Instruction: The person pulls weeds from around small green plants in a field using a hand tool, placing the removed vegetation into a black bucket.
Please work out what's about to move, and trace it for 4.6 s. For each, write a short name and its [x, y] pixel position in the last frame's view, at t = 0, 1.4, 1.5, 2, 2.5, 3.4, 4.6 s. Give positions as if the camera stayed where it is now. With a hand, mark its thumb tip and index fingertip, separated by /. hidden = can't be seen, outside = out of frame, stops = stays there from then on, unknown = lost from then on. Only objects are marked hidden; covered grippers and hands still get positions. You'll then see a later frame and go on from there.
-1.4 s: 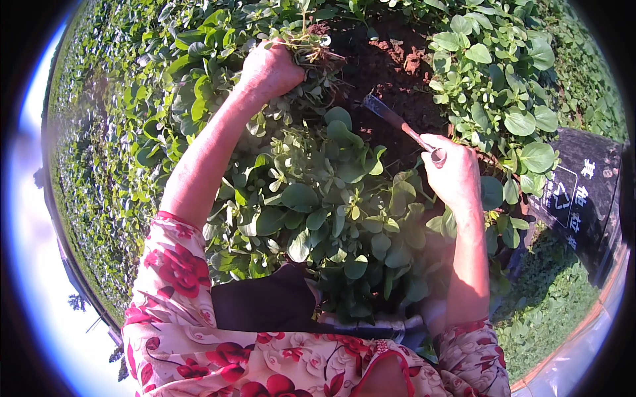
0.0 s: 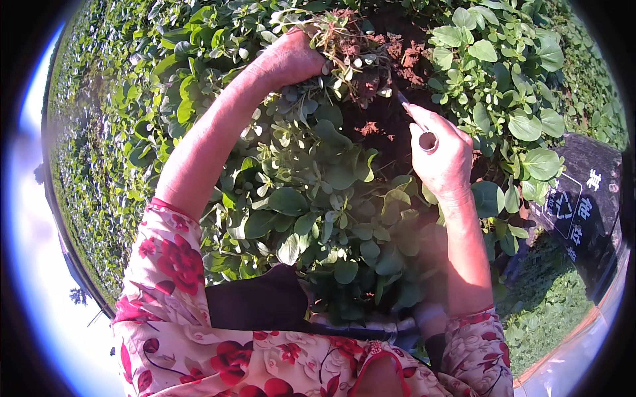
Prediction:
small metal weeding tool: [411, 114] hidden hidden [520, 280] [516, 251] hidden [430, 184]
right hand: [412, 127]/[407, 109] [514, 290]/[520, 279] [531, 277]/[535, 265] [529, 291]/[542, 265] [547, 270]/[553, 247] [525, 179]/[528, 166] [451, 202]/[452, 183]

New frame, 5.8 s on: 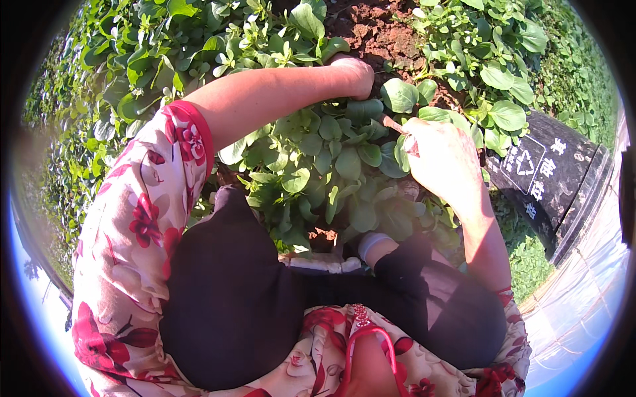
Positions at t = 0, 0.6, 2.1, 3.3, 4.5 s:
small metal weeding tool: [394, 125] [393, 130] [403, 138] [394, 133] [364, 149]
left hand: [356, 85]/[350, 77] [367, 91]/[362, 83] [352, 123]/[350, 115] [330, 107]/[328, 103] [310, 134]/[307, 132]
right hand: [416, 143]/[412, 137] [412, 146]/[408, 134] [426, 157]/[424, 146] [396, 137]/[397, 131] [370, 152]/[372, 149]

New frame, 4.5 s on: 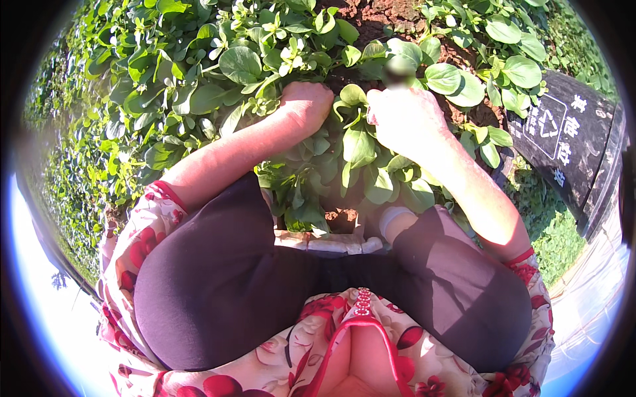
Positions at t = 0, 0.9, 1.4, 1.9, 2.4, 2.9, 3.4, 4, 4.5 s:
small metal weeding tool: [372, 115] [384, 112] [391, 111] [380, 106] [389, 109] [374, 104] [360, 79] [359, 69] [343, 92]
long-stemmed weed sprig: hidden hidden hidden [300, 57] [297, 51] [276, 43] [316, 61] [264, 50] [264, 50]
left hand: [319, 109]/[316, 108] [305, 89]/[306, 85] [304, 77]/[304, 69] [318, 94]/[318, 93] [310, 91]/[309, 90] [259, 47]/[267, 51] [286, 90]/[286, 78] [281, 107]/[279, 106] [296, 99]/[294, 92]
right hand: [379, 117]/[381, 115] [372, 119]/[362, 106] [399, 112]/[389, 105] [381, 109]/[381, 107] [394, 113]/[393, 108] [407, 115]/[401, 110] [381, 94]/[366, 76] [387, 82]/[382, 71] [367, 102]/[362, 97]

